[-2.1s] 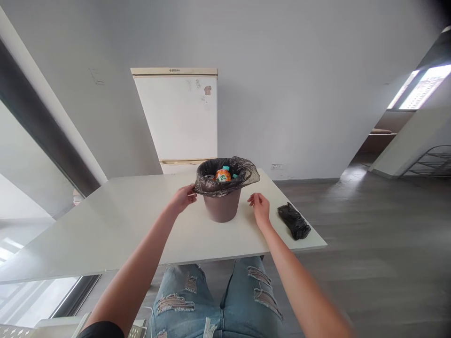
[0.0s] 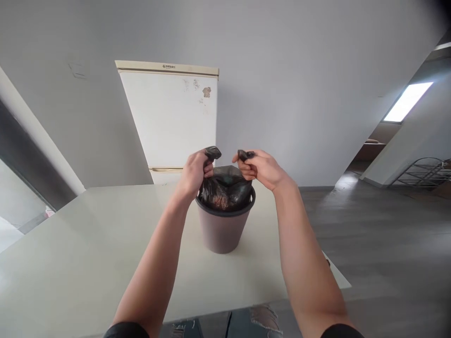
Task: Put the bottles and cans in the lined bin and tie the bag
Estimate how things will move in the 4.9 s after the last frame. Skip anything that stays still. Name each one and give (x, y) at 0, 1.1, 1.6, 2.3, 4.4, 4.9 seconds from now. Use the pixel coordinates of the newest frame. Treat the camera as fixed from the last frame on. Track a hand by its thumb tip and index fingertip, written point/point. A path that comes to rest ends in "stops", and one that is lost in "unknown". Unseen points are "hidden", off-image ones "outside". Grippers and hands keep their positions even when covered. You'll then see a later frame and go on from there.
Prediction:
black trash bag filled with cans: (225, 188) (224, 191) (222, 193) (220, 189) (264, 233) (261, 236)
left hand: (212, 155)/(214, 160) (221, 175)/(227, 177) (227, 171)/(223, 183) (212, 170)/(214, 171) unknown
right hand: (242, 162)/(235, 162) (227, 182)/(236, 174) (219, 181)/(228, 185) (231, 189)/(242, 195) (285, 201)/(286, 205) (314, 246)/(320, 247)

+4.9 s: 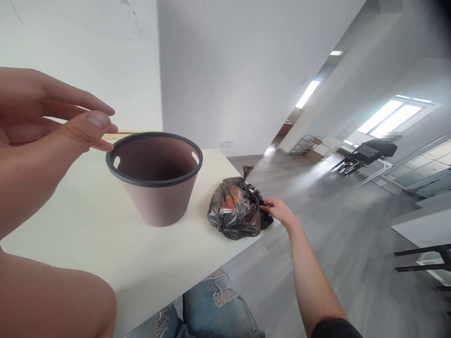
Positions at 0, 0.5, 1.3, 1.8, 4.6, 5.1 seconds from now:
empty black bin liner: (266, 215) (260, 122) (132, 59) (145, 100) (185, 107) hidden
right hand: (263, 204)/(266, 204) (253, 143)/(253, 142) (182, 107)/(178, 90) (207, 94)/(197, 91) unknown

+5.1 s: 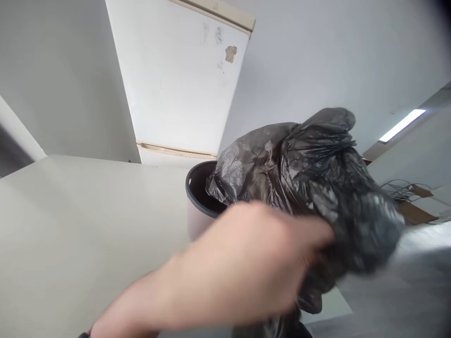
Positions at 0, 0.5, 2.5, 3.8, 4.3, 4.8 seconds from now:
empty black bin liner: (303, 183) (220, 168) (303, 197) hidden hidden (210, 205)
left hand: (294, 213)/(298, 232) (152, 118)/(158, 133) outside unknown

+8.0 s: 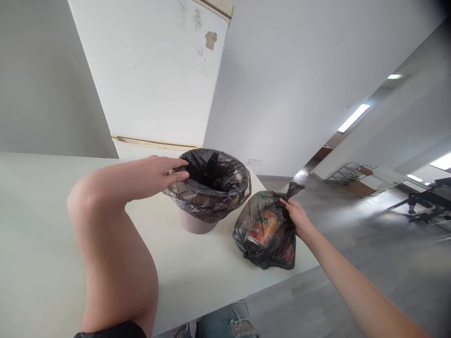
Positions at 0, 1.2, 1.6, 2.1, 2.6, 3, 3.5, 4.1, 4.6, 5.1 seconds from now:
mauve plastic waste bin: (203, 201) (204, 201) (204, 200) (221, 193) (236, 187) stops
black trash bag filled with cans: (266, 230) (262, 218) (262, 218) (258, 227) (233, 237) (202, 249) (173, 233) (166, 236) (169, 233) (169, 231)
empty black bin liner: hidden (212, 183) (212, 183) (231, 176) (246, 170) (243, 166) stops
right hand: (277, 198)/(277, 202) (267, 193)/(266, 195) (268, 198)/(266, 198) (267, 207)/(264, 206) unknown

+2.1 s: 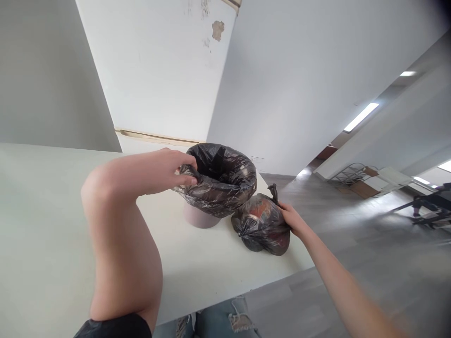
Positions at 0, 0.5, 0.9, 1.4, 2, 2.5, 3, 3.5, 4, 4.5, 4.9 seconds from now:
mauve plastic waste bin: (224, 190) (240, 184) stops
black trash bag filled with cans: (261, 224) (235, 232) (200, 242) (175, 224) (170, 229) (172, 225) (172, 222) (155, 224) (172, 208) (176, 216) (173, 213)
empty black bin liner: (235, 172) (250, 166) (248, 163) stops
clear plastic bottle with teal cap: hidden hidden hidden hidden hidden hidden hidden (185, 221) (190, 200) (194, 207) (196, 203)

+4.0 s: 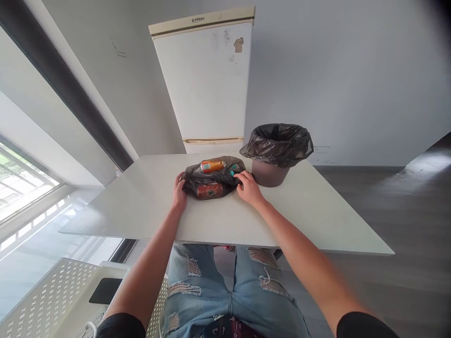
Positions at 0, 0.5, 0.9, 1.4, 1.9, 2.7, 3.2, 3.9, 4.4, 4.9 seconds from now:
black trash bag filled with cans: (213, 178) (215, 183) (214, 183) (214, 184) (216, 184) (218, 183) (213, 185) (216, 193) stops
clear plastic bottle with teal cap: (225, 176) (228, 180) (230, 179) hidden hidden (237, 180) (238, 192) (218, 169) (211, 185) (211, 179)
left hand: (187, 180)/(185, 173) (193, 187)/(192, 174) (194, 182)/(191, 172) (196, 185)/(194, 176) (192, 185)/(191, 180) (193, 182)/(192, 177) (193, 182)/(193, 178) (175, 183)/(177, 177) (200, 188)/(188, 177) (200, 185)/(193, 175)
right hand: (241, 185)/(233, 176) (229, 198)/(218, 191) (236, 181)/(237, 175) (238, 179)/(233, 180) (241, 187)/(239, 194) (240, 176)/(239, 172) (261, 166)/(258, 166) (249, 170)/(248, 168) (240, 177)/(238, 173) (235, 182)/(233, 177)

